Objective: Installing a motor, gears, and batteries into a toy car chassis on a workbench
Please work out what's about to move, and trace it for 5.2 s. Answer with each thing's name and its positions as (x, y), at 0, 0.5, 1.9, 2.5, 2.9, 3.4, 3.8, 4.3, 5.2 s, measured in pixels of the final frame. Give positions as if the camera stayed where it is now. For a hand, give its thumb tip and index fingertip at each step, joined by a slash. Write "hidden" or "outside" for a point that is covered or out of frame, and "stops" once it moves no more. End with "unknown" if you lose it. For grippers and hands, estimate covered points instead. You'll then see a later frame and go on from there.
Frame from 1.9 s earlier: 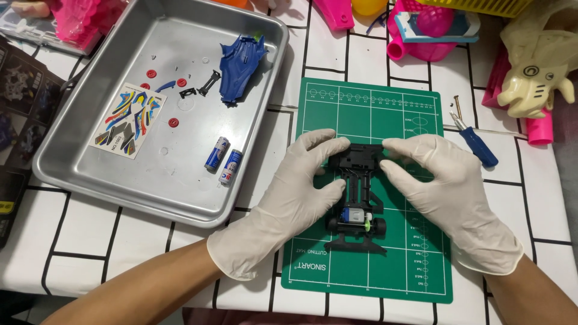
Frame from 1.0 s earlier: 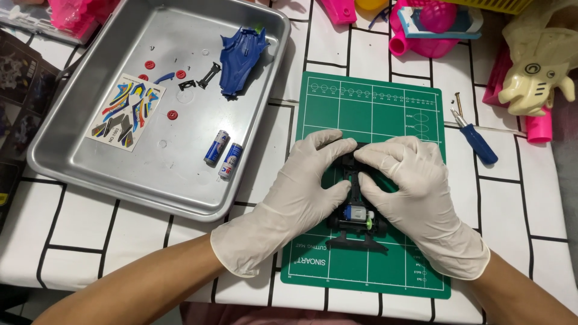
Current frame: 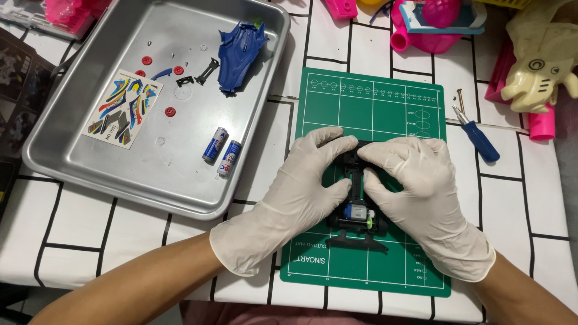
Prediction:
long black plastic bracket: (208, 71) (208, 71) (208, 71) (208, 74) (209, 89) (209, 98) (211, 94) (205, 96) hidden
left hand: (345, 183)/(356, 141) (348, 180)/(356, 138) (187, 84)/(197, 69) (197, 87)/(199, 81) (197, 101)/(198, 98) (181, 90)/(189, 73) (204, 108)/(214, 80) (199, 113)/(210, 93) (221, 138)/(217, 118)
right hand: (369, 166)/(360, 153) (405, 144)/(403, 124) (380, 169)/(427, 87) (384, 162)/(427, 86) (384, 161)/(424, 89) (383, 162)/(419, 91) (383, 163)/(417, 91) (382, 163)/(417, 91) (387, 161)/(419, 92)

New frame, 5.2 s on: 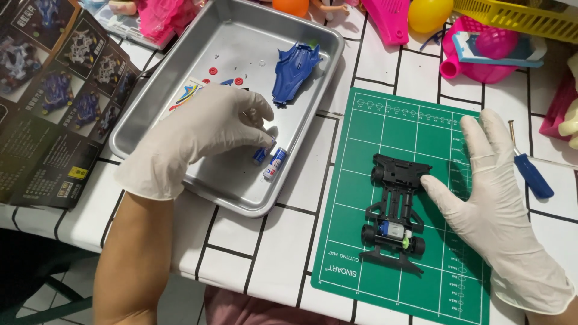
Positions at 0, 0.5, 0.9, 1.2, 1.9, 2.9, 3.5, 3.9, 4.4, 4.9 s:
blue and white AA battery: (263, 151) (264, 146) (276, 130) (305, 140) (374, 172) (460, 160) (452, 166) (452, 169) (451, 170) (444, 175)
left hand: (271, 145)/(269, 126) (265, 145)/(274, 145) (270, 132)/(290, 127) (310, 136)/(315, 123) (373, 179)/(370, 158) (398, 225)/(403, 170) (387, 240)/(398, 159) (394, 239)/(398, 154) (390, 235)/(396, 154) (390, 231)/(396, 155)
right hand: (428, 183)/(468, 119) (428, 182)/(467, 119) (432, 179)/(462, 124) (443, 174)/(455, 141) (457, 168)/(461, 149) (453, 169)/(474, 140) (454, 162)/(464, 153) (454, 164)/(460, 155) (453, 165)/(462, 153) (451, 167)/(458, 159)

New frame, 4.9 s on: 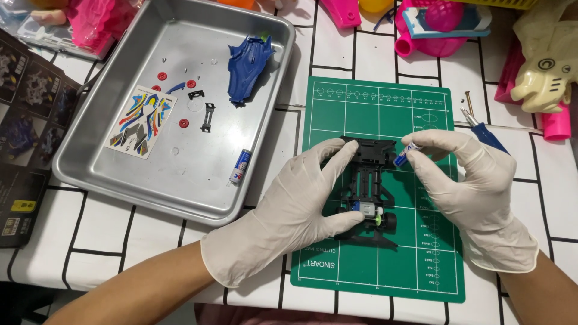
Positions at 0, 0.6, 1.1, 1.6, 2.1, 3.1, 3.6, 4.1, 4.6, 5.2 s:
blue and white AA battery: (406, 154) (405, 155) (404, 156) (404, 156) (404, 157) (402, 157) (428, 145) (420, 152) (387, 189) (375, 192)
right hand: (409, 146)/(414, 138) (410, 146)/(412, 138) (410, 147)/(413, 139) (410, 148)/(413, 139) (410, 149)/(415, 139) (405, 150)/(411, 142) (436, 134)/(445, 119) (417, 150)/(422, 134) (386, 189)/(382, 172) (376, 207)/(371, 183)

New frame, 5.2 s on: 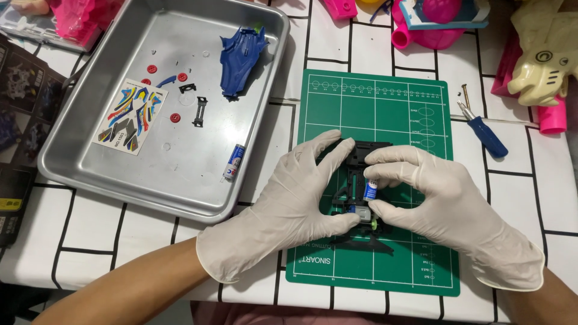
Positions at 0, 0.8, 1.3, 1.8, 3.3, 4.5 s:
blue and white AA battery: (234, 162) (234, 162) (234, 162) (234, 162) (234, 156) (355, 183)
left hand: (357, 222)/(352, 143) (356, 220)/(351, 142) (355, 221)/(351, 143) (356, 222)/(350, 143) (222, 171)/(233, 153) (359, 181)/(350, 156)
right hand: (372, 202)/(367, 178) (373, 204)/(363, 181) (375, 198)/(368, 193) (373, 198)/(369, 188) (394, 157)/(392, 150) (364, 204)/(365, 180)

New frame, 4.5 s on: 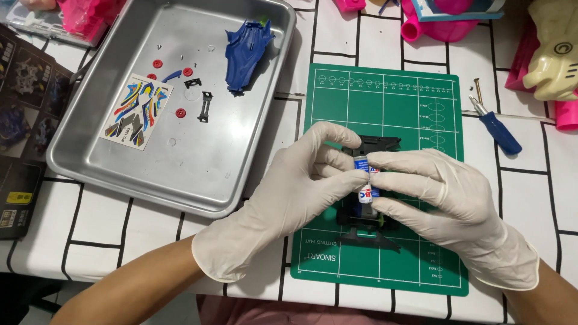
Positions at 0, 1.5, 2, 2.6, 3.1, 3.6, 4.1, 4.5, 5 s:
blue and white AA battery: (376, 176) (376, 176) (376, 176) (376, 176) (376, 176) (376, 176) (370, 186) (375, 195) (375, 194)
blue and white AA battery: (363, 179) (365, 183) (362, 182) (362, 182) (362, 182) (362, 184) (362, 185) (366, 191) (370, 189)
left hand: (368, 177)/(358, 151) (343, 202)/(351, 177) (343, 204)/(349, 185) (344, 202)/(351, 183) (344, 203)/(351, 182) (344, 207)/(350, 185) (340, 206)/(348, 185) (342, 210)/(337, 183) (381, 210)/(358, 129)
right hand: (373, 200)/(374, 176) (368, 195)/(366, 181) (365, 195)/(364, 176) (364, 198)/(358, 190) (367, 196)/(354, 189) (408, 172)/(380, 162) (391, 169)/(382, 134) (381, 183)/(385, 131) (386, 190)/(395, 135)

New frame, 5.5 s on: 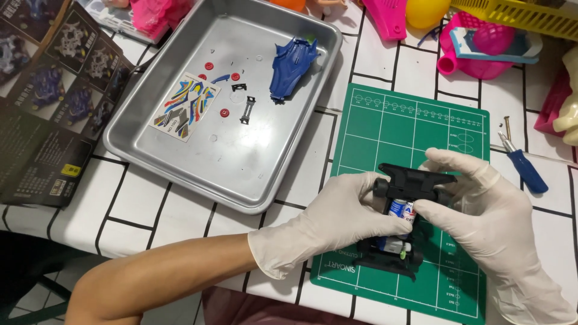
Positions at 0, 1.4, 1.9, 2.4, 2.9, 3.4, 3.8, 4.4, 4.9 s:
blue and white AA battery: (408, 213) (408, 216) (409, 217) (409, 217) (413, 220) (413, 218) (413, 216) (425, 214) (425, 215)
right hand: (418, 205)/(431, 155) (417, 205)/(423, 156) (416, 207)/(423, 157) (416, 207)/(421, 159) (410, 207)/(417, 163) (412, 206)/(420, 159) (413, 205)/(420, 158) (421, 198)/(437, 153) (421, 197)/(437, 154)

